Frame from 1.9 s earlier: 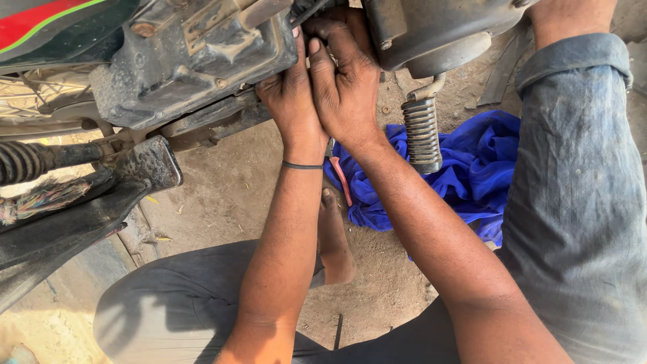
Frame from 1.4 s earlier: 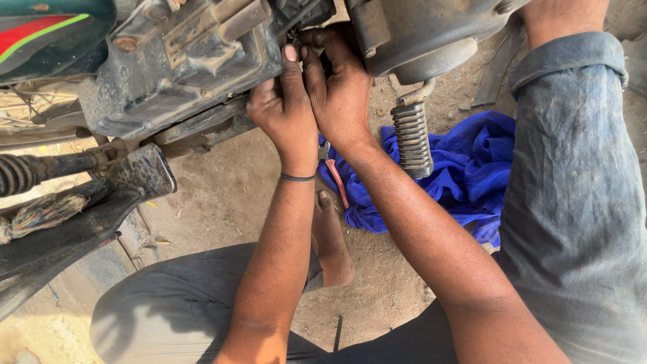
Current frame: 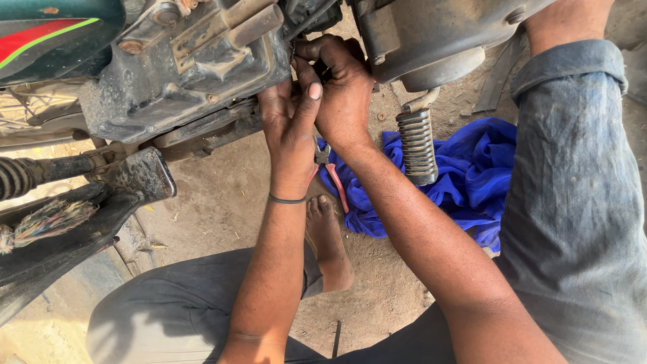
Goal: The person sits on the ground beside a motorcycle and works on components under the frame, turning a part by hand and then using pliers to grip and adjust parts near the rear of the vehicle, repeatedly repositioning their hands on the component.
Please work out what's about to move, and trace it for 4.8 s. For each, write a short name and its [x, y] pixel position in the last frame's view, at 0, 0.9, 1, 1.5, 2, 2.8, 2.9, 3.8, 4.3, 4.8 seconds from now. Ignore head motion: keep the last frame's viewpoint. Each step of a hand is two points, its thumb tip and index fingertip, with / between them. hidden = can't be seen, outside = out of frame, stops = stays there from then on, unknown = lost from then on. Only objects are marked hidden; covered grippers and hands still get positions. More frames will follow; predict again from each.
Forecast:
left hand: [315, 87]/[287, 51] [316, 89]/[289, 51] [316, 90]/[291, 53] [316, 90]/[294, 57] [314, 87]/[300, 63] [304, 83]/[304, 66] [304, 84]/[304, 70] [301, 71]/[309, 68] [280, 62]/[294, 48] [288, 55]/[310, 34]
right hand: [298, 57]/[301, 51] [300, 57]/[304, 46] [299, 58]/[302, 47] [296, 62]/[302, 54] [311, 55]/[311, 55] [313, 48]/[305, 53] [312, 49]/[304, 54] [302, 46]/[300, 60] [319, 44]/[305, 60] [322, 163]/[336, 155]

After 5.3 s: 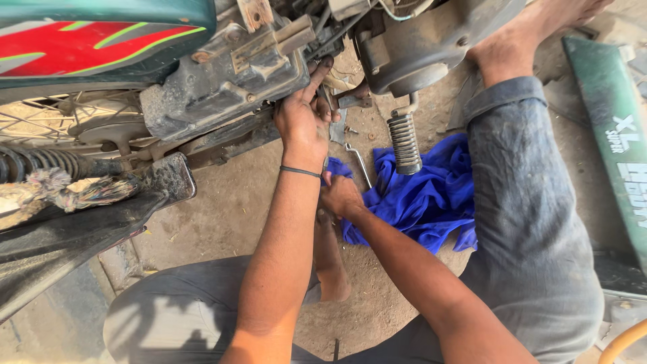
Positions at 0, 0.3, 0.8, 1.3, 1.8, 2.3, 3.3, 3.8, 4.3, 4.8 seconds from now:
pliers with pink handles: [327, 179] [343, 181] [349, 134] [336, 110] [337, 108] [330, 114] [324, 117] [320, 115] [315, 121] [327, 123]
left hand: [295, 73]/[317, 64] [299, 80]/[321, 64] [294, 84]/[309, 67] [296, 77]/[312, 63] [292, 78]/[306, 65] [303, 97]/[295, 89] [316, 99]/[310, 80] [304, 97]/[316, 96] [339, 106]/[313, 89] [353, 101]/[297, 59]
right hand: [319, 180]/[333, 194] [336, 191]/[346, 200] [358, 183]/[342, 157] [342, 139]/[336, 138] [338, 124]/[334, 129] [331, 124]/[326, 134] [332, 122]/[316, 129] [325, 122]/[309, 127] [319, 137]/[309, 139] [322, 138]/[313, 149]

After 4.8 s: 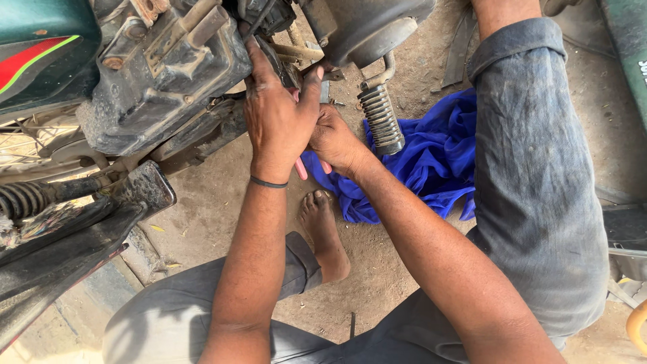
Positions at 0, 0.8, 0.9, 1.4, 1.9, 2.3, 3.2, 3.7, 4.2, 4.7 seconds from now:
pliers with pink handles: [294, 106] [303, 132] [312, 149] [322, 171] stops
left hand: [318, 76]/[243, 38] [272, 74]/[268, 61] [272, 66]/[266, 54] [264, 67]/[272, 66] [256, 76]/[258, 71] [256, 74]/[260, 74] [265, 82]/[260, 64] [263, 65]/[269, 54] [253, 54]/[253, 41] [259, 51]/[261, 44]
right hand: [292, 125]/[285, 138] [303, 165]/[310, 170] [313, 168]/[325, 172] [260, 61]/[267, 39] [271, 59]/[278, 52] [269, 54]/[279, 46] [265, 53]/[273, 57] [269, 45]/[266, 45] [270, 51]/[265, 45] [299, 88]/[312, 69]

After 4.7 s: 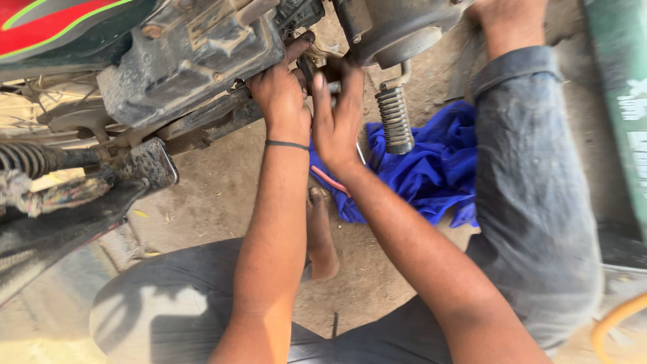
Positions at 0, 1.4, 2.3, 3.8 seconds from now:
pliers with pink handles: [323, 174] [372, 287] [320, 93] [317, 87]
left hand: [283, 43]/[286, 36] [295, 47]/[310, 40] [283, 45]/[283, 35] [287, 43]/[296, 35]
right hand: [320, 82]/[334, 65] [397, 272]/[395, 248] [338, 140]/[319, 113] [318, 116]/[333, 103]

